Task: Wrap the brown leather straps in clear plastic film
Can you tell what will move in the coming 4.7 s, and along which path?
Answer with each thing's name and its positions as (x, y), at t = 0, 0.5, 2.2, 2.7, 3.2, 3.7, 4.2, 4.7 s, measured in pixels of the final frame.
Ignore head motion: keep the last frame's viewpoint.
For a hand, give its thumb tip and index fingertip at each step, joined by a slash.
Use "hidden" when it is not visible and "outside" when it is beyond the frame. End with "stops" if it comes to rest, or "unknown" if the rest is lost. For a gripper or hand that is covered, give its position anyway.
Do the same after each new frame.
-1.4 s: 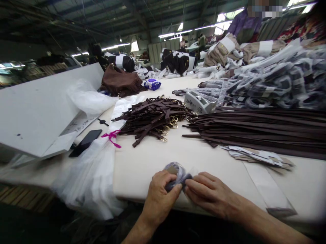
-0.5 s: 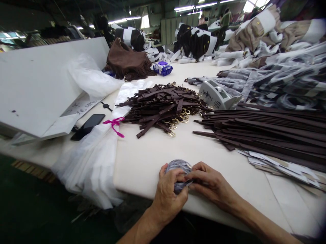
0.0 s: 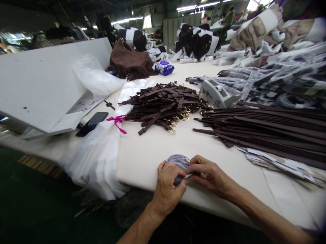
coiled strap wrapped in plastic film: (178, 167) (177, 166) hidden hidden (179, 161) (177, 163) (181, 158) (195, 171)
small piece of clear tape: hidden hidden hidden hidden (218, 128) (188, 172) (198, 164) (213, 171)
right hand: (190, 178)/(186, 178) (191, 176)/(187, 179) (247, 85)/(242, 88) (237, 88)/(237, 91) (219, 124)/(220, 132) (184, 173)/(190, 184) (189, 177)/(203, 175) (196, 176)/(203, 173)

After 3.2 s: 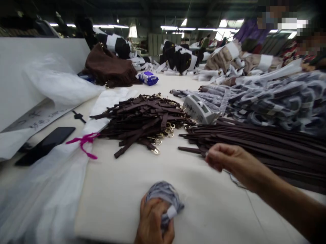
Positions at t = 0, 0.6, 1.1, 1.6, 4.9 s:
coiled strap wrapped in plastic film: (164, 199) (162, 204) (167, 204) (185, 231) hidden
small piece of clear tape: (205, 156) (176, 217) (187, 213) (207, 229) hidden
left hand: (165, 219)/(169, 211) (168, 224)/(175, 221) (168, 220)/(170, 209) (188, 241)/(184, 224) unknown
right hand: (207, 153)/(208, 161) (171, 222)/(179, 234) (178, 243)/(194, 228) outside/(195, 228) unknown

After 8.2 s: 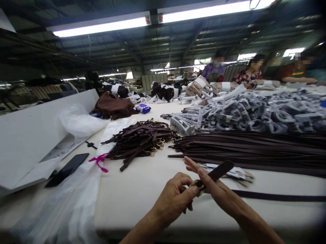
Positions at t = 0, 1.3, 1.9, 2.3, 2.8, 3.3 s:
long brown leather strap: (275, 197) (274, 192) (257, 199) (252, 203) (264, 206) (245, 208)
short brown strap with gold buckle: (194, 188) (160, 205) (163, 179) (163, 174) (166, 171) (155, 168)
left hand: (200, 187)/(199, 196) (194, 188)/(196, 195) (190, 195)/(187, 193) (188, 191)/(192, 190) (190, 198)/(196, 203) (183, 197)/(189, 198)
right hand: (200, 169)/(189, 159) (198, 187)/(193, 182) (200, 178)/(196, 180) (193, 184)/(191, 187) (187, 192)/(196, 203) (170, 181)/(167, 181)

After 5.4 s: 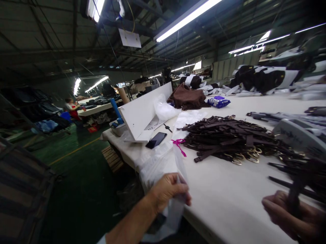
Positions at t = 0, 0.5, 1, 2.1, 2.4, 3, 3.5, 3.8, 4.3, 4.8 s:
short brown strap with gold buckle: hidden hidden (259, 201) outside outside outside outside outside outside outside
long clear plastic sleeve: (175, 210) (144, 183) (176, 204) outside outside outside outside outside outside outside
left hand: (189, 184)/(185, 186) (95, 136)/(120, 132) (154, 175)/(150, 170) outside outside outside outside outside outside outside

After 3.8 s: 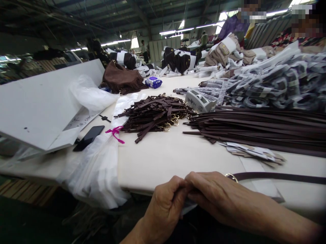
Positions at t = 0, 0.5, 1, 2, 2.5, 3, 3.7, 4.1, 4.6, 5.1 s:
long brown leather strap: (280, 176) (279, 176) (235, 150) (230, 144) (254, 161) (252, 162) (261, 172) (263, 172) (267, 176) (200, 182)
short brown strap with gold buckle: (196, 190) (191, 194) (181, 193) (182, 198) (183, 188) (181, 199) (183, 201) (180, 198) hidden hidden
long clear plastic sleeve: (186, 207) (171, 196) (177, 194) (170, 201) (160, 197) (174, 213) (177, 205) (179, 201) (183, 201) (186, 189)
left hand: (186, 190)/(190, 195) (186, 188)/(186, 194) (186, 202)/(180, 205) (188, 207)/(188, 208) (179, 196)/(179, 188) (197, 216)/(191, 212) (200, 212)/(194, 204) (195, 211)/(186, 211) (194, 213)/(185, 207) (199, 205)/(188, 198)
right hand: (198, 195)/(195, 199) (200, 197)/(207, 199) (198, 197)/(197, 198) (198, 199)/(205, 202) (195, 187)/(207, 197) (195, 201)/(201, 210) (193, 202)/(192, 208) (188, 203)/(187, 203) (201, 195)/(203, 193) (213, 181)/(219, 185)

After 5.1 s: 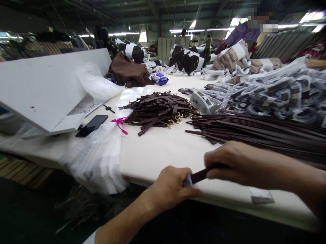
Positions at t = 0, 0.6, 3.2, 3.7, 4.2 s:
long brown leather strap: (203, 174) (181, 169) (116, 193) (38, 188) (111, 172)
long clear plastic sleeve: (187, 181) (171, 173) (111, 204) (38, 188) (106, 177)
left hand: (200, 195)/(188, 189) (182, 183)/(168, 179) outside unknown
right hand: (216, 174)/(221, 178) (194, 165)/(200, 166) (119, 175)/(133, 176) (95, 212)/(97, 194) (112, 157)/(127, 177)

